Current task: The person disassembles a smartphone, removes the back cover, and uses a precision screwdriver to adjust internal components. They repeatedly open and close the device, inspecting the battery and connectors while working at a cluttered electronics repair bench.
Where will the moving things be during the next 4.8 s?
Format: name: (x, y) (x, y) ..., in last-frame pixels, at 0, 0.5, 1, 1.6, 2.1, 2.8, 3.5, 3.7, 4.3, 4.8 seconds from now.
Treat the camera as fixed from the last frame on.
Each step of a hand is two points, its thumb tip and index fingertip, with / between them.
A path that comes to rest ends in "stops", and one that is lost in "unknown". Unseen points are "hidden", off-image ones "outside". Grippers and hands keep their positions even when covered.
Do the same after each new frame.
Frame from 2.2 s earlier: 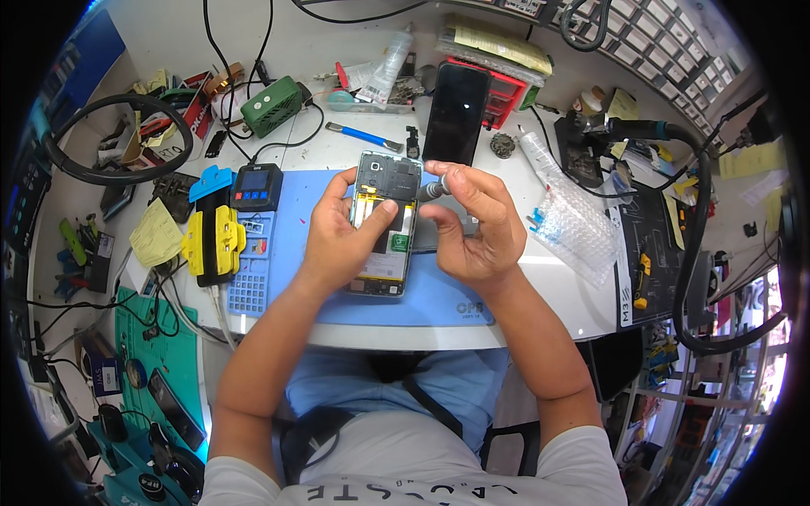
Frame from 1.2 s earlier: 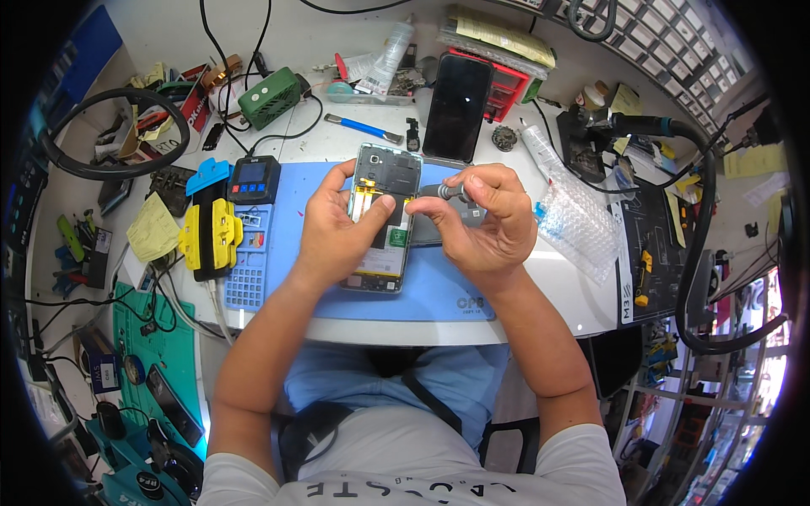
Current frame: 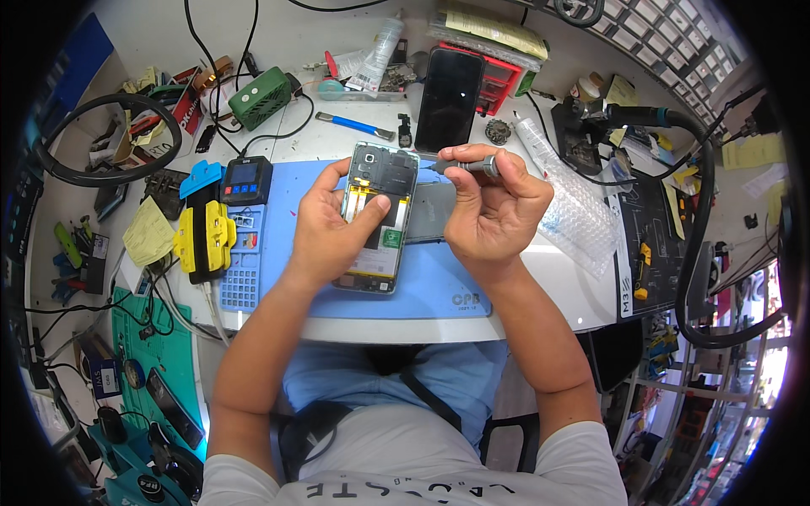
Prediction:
gray precision screwdriver: (461, 166) (445, 165) (445, 163) (445, 160) (449, 173) (468, 163) (463, 162) (464, 164) (459, 162) (454, 167)
right hand: (448, 173)/(495, 158) (440, 171)/(468, 159) (442, 173)/(468, 159) (436, 172)/(469, 155) (435, 176)/(466, 166) (449, 170)/(498, 154) (447, 168)/(495, 153) (446, 169)/(496, 157) (445, 167)/(489, 153) (441, 174)/(473, 157)

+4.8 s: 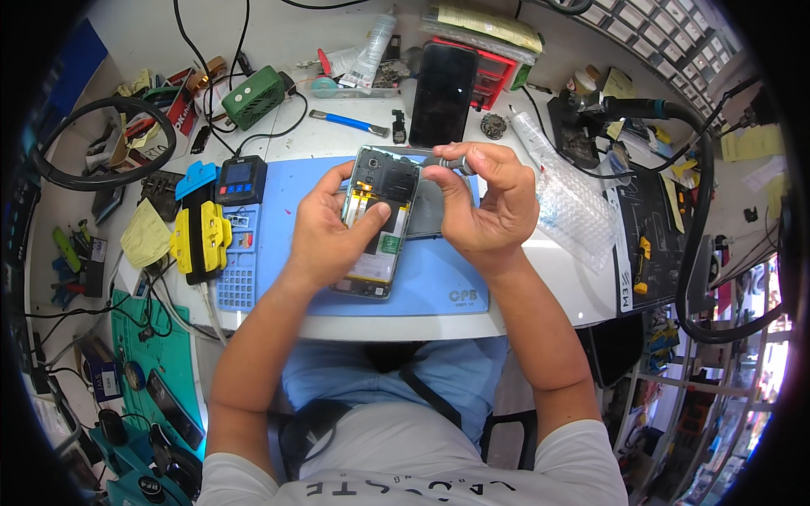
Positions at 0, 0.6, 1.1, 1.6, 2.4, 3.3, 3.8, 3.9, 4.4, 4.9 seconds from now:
smartphone with back cover removed: (376, 221) (375, 222) (377, 224) (379, 227) (381, 232) (383, 235) (383, 236) (383, 236) (384, 236) (345, 198)
gray precision screwdriver: (448, 162) (450, 161) (446, 151) (461, 158) (426, 174) (427, 169) (427, 167) (429, 166) (431, 173) (463, 145)
left hand: (387, 207)/(376, 167) (391, 208)/(378, 167) (389, 208)/(378, 167) (390, 212)/(383, 171) (400, 220)/(392, 175) stops
right hand: (435, 169)/(466, 152) (433, 168)/(469, 151) (440, 157)/(466, 145) (440, 167)/(493, 140) (423, 180)/(454, 164) (419, 180)/(448, 160) (419, 181)/(450, 161) (415, 180)/(451, 159) (421, 182)/(455, 161) (443, 153)/(487, 121)

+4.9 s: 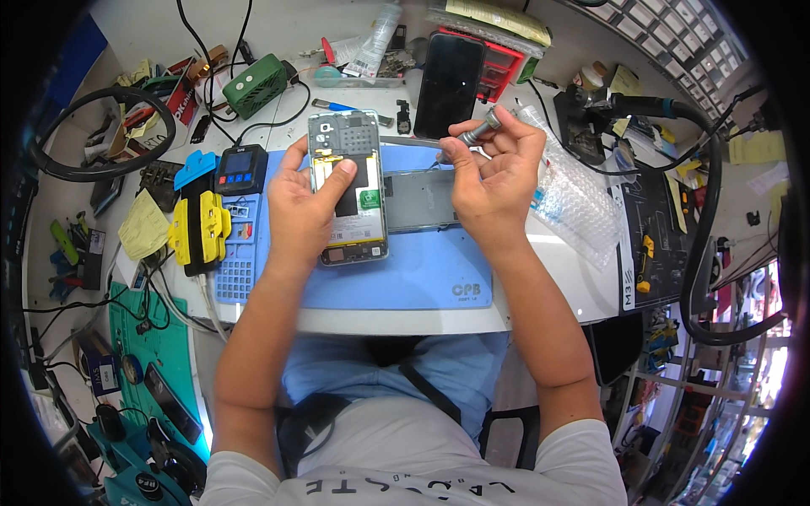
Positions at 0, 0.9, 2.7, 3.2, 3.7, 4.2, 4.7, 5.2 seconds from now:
smartphone with back cover removed: (347, 188) (350, 195) (387, 244) (387, 242) (388, 244) (388, 245) (337, 182) (298, 165)
gray precision screwdriver: (468, 137) (448, 141) (429, 152) (442, 158) (441, 153) (434, 150) (465, 140) (428, 154)
left hand: (353, 166)/(333, 138) (355, 170)/(338, 142) (404, 236)/(406, 193) (403, 234)/(405, 190) (404, 234)/(407, 192) (405, 235)/(411, 192) (335, 163)/(319, 133) (289, 154)/(275, 135)
right hand: (448, 144)/(493, 112) (432, 149)/(466, 121) (433, 170)/(452, 150) (432, 161)/(465, 131) (429, 166)/(458, 134) (428, 163)/(455, 132) (444, 147)/(501, 119) (412, 163)/(445, 130)

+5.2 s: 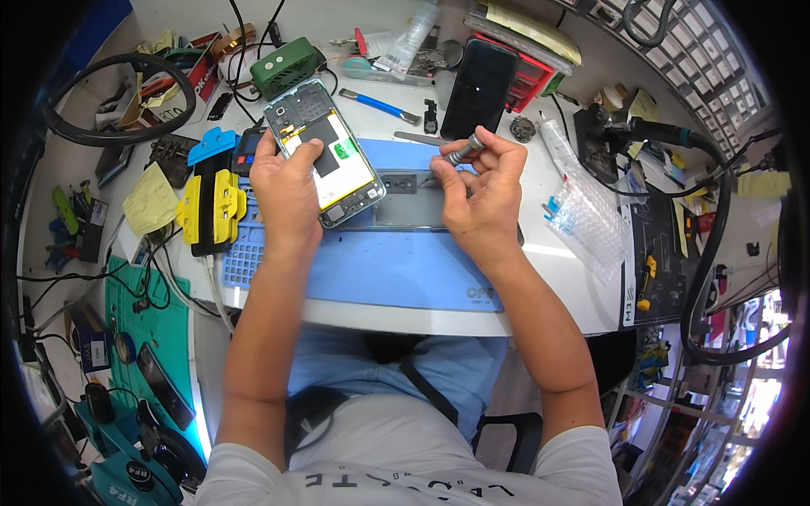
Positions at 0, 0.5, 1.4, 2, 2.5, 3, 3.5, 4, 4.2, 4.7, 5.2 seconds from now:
smartphone with back cover removed: (324, 152) (353, 156) (364, 159) (359, 158) (350, 156) (349, 157) (358, 159) (363, 161) (363, 161) (362, 159) (321, 167)
gray precision screwdriver: (457, 156) (465, 156) (449, 164) (428, 195) (410, 185) (411, 198) (423, 204) (419, 197) (415, 192) (417, 205) (494, 148)
left hand: (317, 140)/(304, 119) (350, 143)/(317, 122) (363, 149)/(327, 125) (363, 151)/(323, 126) (348, 156)/(317, 129) (355, 156)/(320, 129) (364, 154)/(327, 129) (367, 156)/(329, 129) (366, 155)/(329, 130) (364, 152)/(330, 130) (280, 129)/(362, 123)
right hand: (440, 163)/(476, 135) (453, 165)/(502, 129) (431, 175)/(473, 136) (410, 210)/(434, 187) (402, 205)/(423, 180) (406, 206)/(426, 186) (412, 210)/(436, 189) (410, 210)/(429, 188) (418, 202)/(431, 179) (410, 211)/(434, 189) (475, 158)/(528, 134)

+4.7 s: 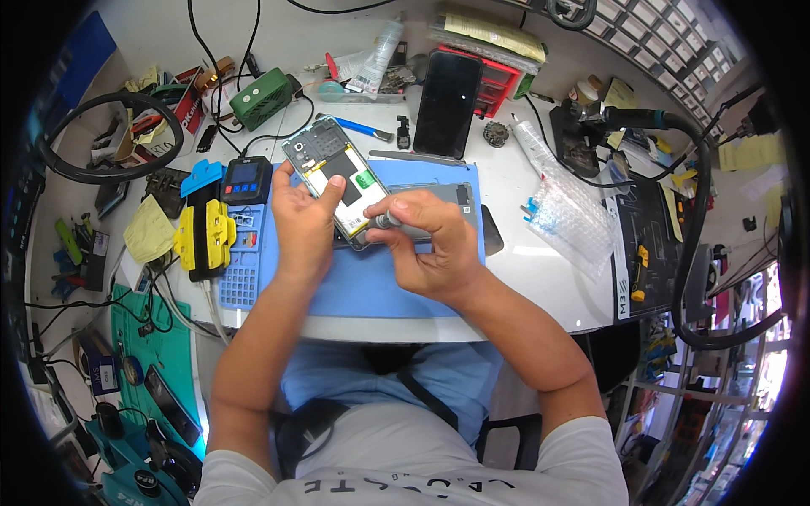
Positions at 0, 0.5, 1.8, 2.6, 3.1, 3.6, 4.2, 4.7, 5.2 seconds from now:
smartphone with back cover removed: (338, 181) (297, 193) (325, 190) (324, 187) (320, 184) (319, 185) (346, 193) stops
gray precision screwdriver: (385, 220) (456, 157) (442, 181) (425, 196) (414, 215) (410, 218) (411, 199) (429, 192) (394, 212)
left hand: (338, 174)/(307, 155) (257, 162)/(331, 148) (265, 161)/(355, 132) (265, 160)/(347, 132) (262, 161)/(345, 141) (262, 162)/(343, 142) (285, 167)/(361, 149) (292, 166)/(361, 146) (286, 165)/(364, 154)
right hand: (381, 226)/(396, 205) (440, 170)/(487, 139) (401, 204)/(409, 192) (385, 226)/(373, 210) (379, 254)/(362, 247) (380, 256)/(363, 250) (381, 237)/(361, 215) (395, 222)/(371, 183) (364, 251)/(337, 235)

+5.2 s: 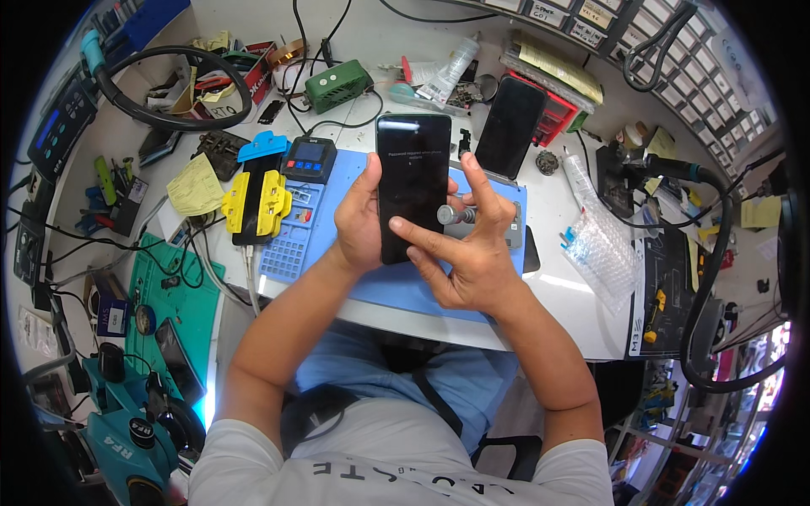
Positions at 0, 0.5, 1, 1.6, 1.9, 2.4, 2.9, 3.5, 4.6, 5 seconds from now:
smartphone with back cover removed: (413, 188) (397, 179) (394, 176) (392, 177) (392, 177) (405, 188) (412, 192) (419, 195) (430, 210) (416, 195)
gray precision screwdriver: (456, 215) (493, 212) (478, 221) (480, 223) (479, 225) (517, 204) (521, 196) (520, 194) (520, 190) (530, 191)
left hand: (363, 152)/(437, 157) (344, 145)/(427, 146) (340, 146)/(423, 146) (338, 145)/(422, 145) (337, 146)/(420, 143) (358, 151)/(439, 159) (363, 152)/(445, 164) (367, 155)/(447, 166) (380, 166)/(454, 177) (369, 153)/(444, 162)
right hand: (419, 246)/(401, 225) (453, 234)/(436, 218) (444, 258)/(428, 247) (449, 259)/(436, 251) (450, 261)/(439, 252) (477, 221)/(463, 190) (486, 211)/(473, 176) (482, 212)/(472, 173) (476, 210)/(482, 162) (494, 210)/(480, 174)

